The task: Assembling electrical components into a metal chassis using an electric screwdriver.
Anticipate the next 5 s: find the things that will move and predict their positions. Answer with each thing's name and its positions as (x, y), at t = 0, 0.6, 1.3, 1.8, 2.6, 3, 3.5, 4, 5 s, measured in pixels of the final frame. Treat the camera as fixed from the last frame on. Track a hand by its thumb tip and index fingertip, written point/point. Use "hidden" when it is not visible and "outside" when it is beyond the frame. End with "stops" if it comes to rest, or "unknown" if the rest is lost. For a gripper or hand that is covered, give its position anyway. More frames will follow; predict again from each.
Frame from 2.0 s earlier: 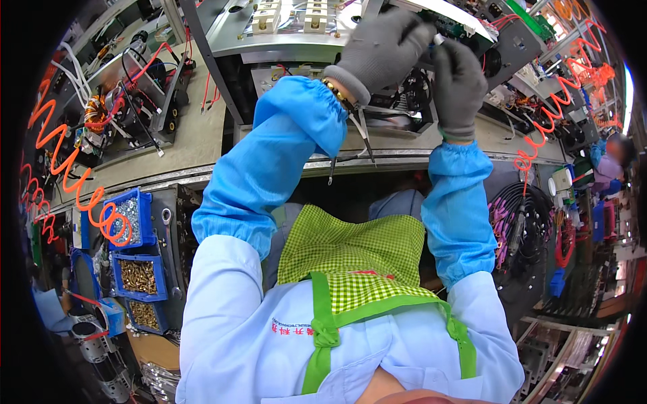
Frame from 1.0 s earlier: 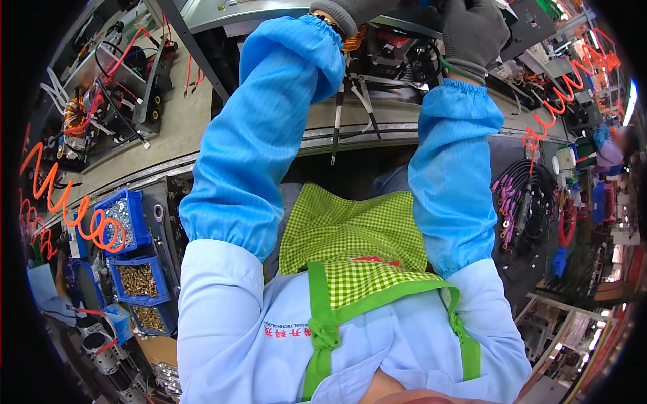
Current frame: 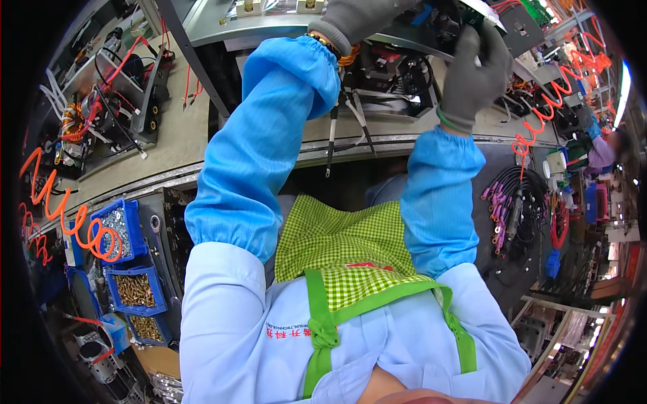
thin wire with small white connector: (478, 62) (521, 61) (410, 64) (404, 32) hidden hidden hidden hidden hidden
left hand: outside outside (405, 55)/(395, 54) (391, 1)/outside outside outside outside outside outside
right hand: (472, 31)/(487, 28) (517, 68)/(495, 56) (415, 71)/(418, 60) (414, 37)/(421, 36) (391, 21)/(401, 13) (394, 21)/(408, 9) (387, 20)/(408, 18) (392, 19)/(410, 16) (394, 16)/(411, 10)

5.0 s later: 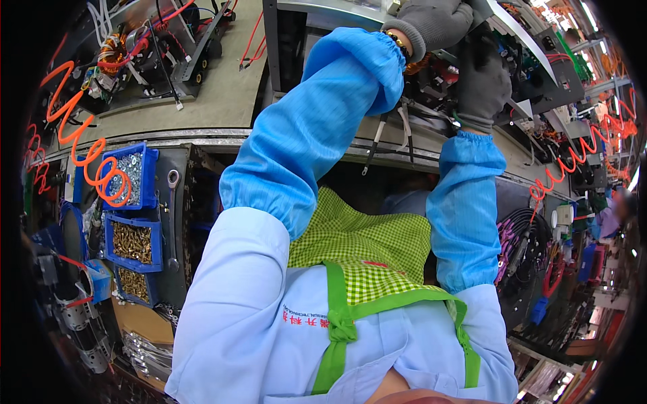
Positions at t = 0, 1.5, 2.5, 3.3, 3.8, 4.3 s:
black cable with white sleeve and ring terminal: (379, 132) hidden (383, 110) (425, 80) (422, 80) (419, 79)
left hand: (468, 2)/outside (398, 145)/(408, 120) (387, 111)/(372, 117) (393, 84)/(387, 69) (385, 103)/(381, 100) (377, 89)/(380, 79)
right hand: (465, 44)/(480, 43) (444, 176)/(446, 169) (392, 103)/(387, 84) (390, 96)/(391, 65) (385, 103)/(392, 63) (390, 100)/(392, 73)

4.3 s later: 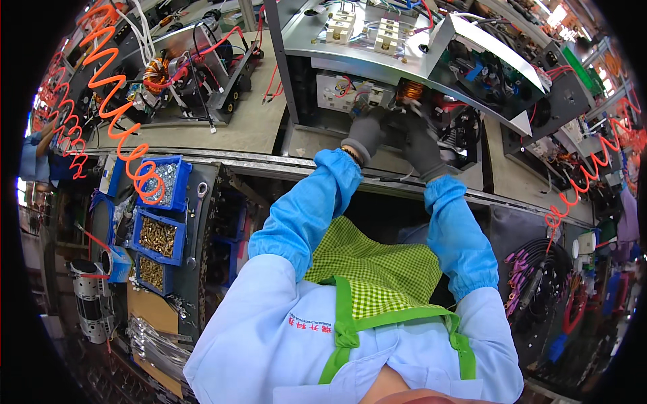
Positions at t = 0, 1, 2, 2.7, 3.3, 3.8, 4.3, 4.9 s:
grey pneumatic screwdriver: (537, 285) (537, 285) (538, 261) hidden hidden hidden (538, 281) (538, 281)
black cable with white sleeve and ring terminal: (417, 111) hidden (400, 133) stops
left hand: (388, 123)/(390, 114) (383, 129)/(380, 126) (366, 156)/(366, 145) (368, 156)/(365, 150) (332, 128)/(338, 125) (337, 117)/(341, 115) (341, 118)/(341, 110) (363, 133)/(364, 122)
right hand: (397, 133)/(396, 108) (403, 132)/(394, 114) (551, 240)/(549, 237) (545, 224)/(545, 222) (548, 230)/(551, 230) (556, 237)/(559, 237) (456, 199)/(459, 186) (356, 159)/(355, 151)

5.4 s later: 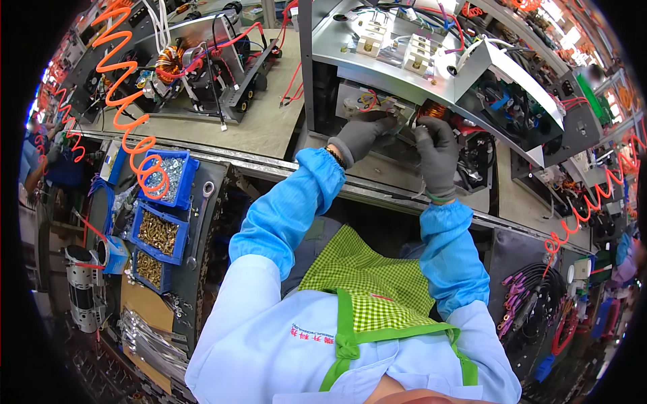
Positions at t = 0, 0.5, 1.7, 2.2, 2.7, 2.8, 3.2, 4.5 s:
black cable with white sleeve and ring terminal: (413, 123) hidden (399, 127) (395, 129) hidden hidden hidden hidden
left hand: (393, 120)/(399, 120) (387, 134)/(398, 121) (388, 121)/(396, 122) (393, 124)/(399, 125) (400, 130)/(398, 118) (399, 128)/(394, 111) (391, 132)/(383, 111) (386, 128)/(379, 109)
right hand: (417, 133)/(417, 126) (405, 126)/(408, 118) (423, 143)/(411, 129) (412, 134)/(407, 122) (408, 133)/(407, 126) (407, 132)/(407, 125) (399, 150)/(403, 132) (417, 181)/(426, 156)

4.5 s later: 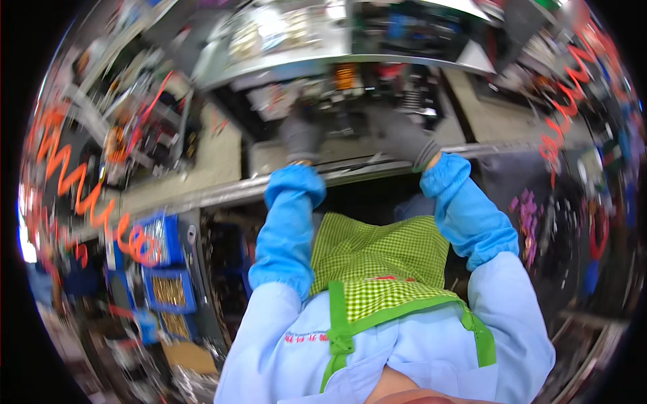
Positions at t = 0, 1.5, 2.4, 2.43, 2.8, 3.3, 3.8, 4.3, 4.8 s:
grey pneumatic screwdriver: hidden (474, 198) (345, 189) (344, 189) (322, 195) (313, 206) (374, 227) (362, 231) (368, 231)
left hand: (316, 108)/(301, 94) (320, 102)/(309, 98) (320, 103)/(310, 98) (319, 103)/(310, 98) (322, 102)/(311, 99) (321, 102)/(310, 96) (334, 148)/(329, 139) (313, 133)/(326, 135) (314, 136)/(331, 145)
right hand: (365, 144)/(365, 115) (487, 229)/(477, 202) (363, 196)/(353, 195) (365, 192)/(352, 195) (350, 185)/(332, 199) (338, 186)/(325, 198) (394, 237)/(381, 230) (388, 244)/(372, 236) (389, 242)/(374, 242)

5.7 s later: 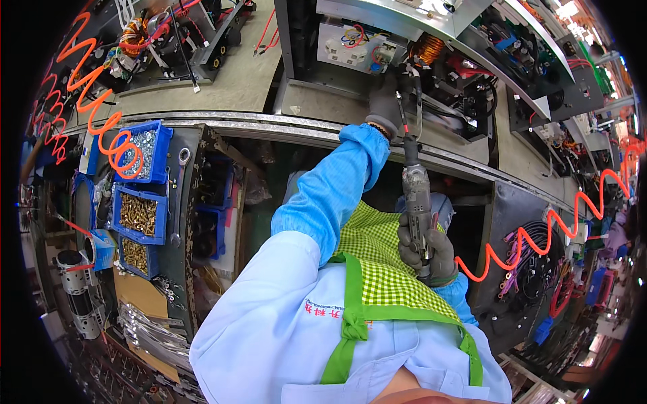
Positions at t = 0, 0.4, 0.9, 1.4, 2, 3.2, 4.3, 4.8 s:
grey pneumatic screwdriver: (418, 202) (419, 197) (408, 185) (397, 172) (378, 163) (388, 165) (417, 167) (402, 164)
black cable with white sleeve and ring terminal: (417, 85) (420, 85) (418, 83) (424, 85) (434, 85) hidden hidden hidden
left hand: (391, 73)/(399, 73) (394, 73)/(399, 69) (376, 74)/(395, 63) (373, 69)/(393, 65) (367, 67)/(401, 66) (397, 104)/(405, 103) (422, 98)/(422, 106) (401, 94)/(404, 94)
right hand: (434, 231)/(402, 219) (436, 227)/(404, 214) (421, 207)/(394, 198) (406, 183)/(385, 181) (386, 172)/(362, 174) (402, 173)/(375, 173) (434, 169)/(400, 170) (416, 160)/(387, 162)

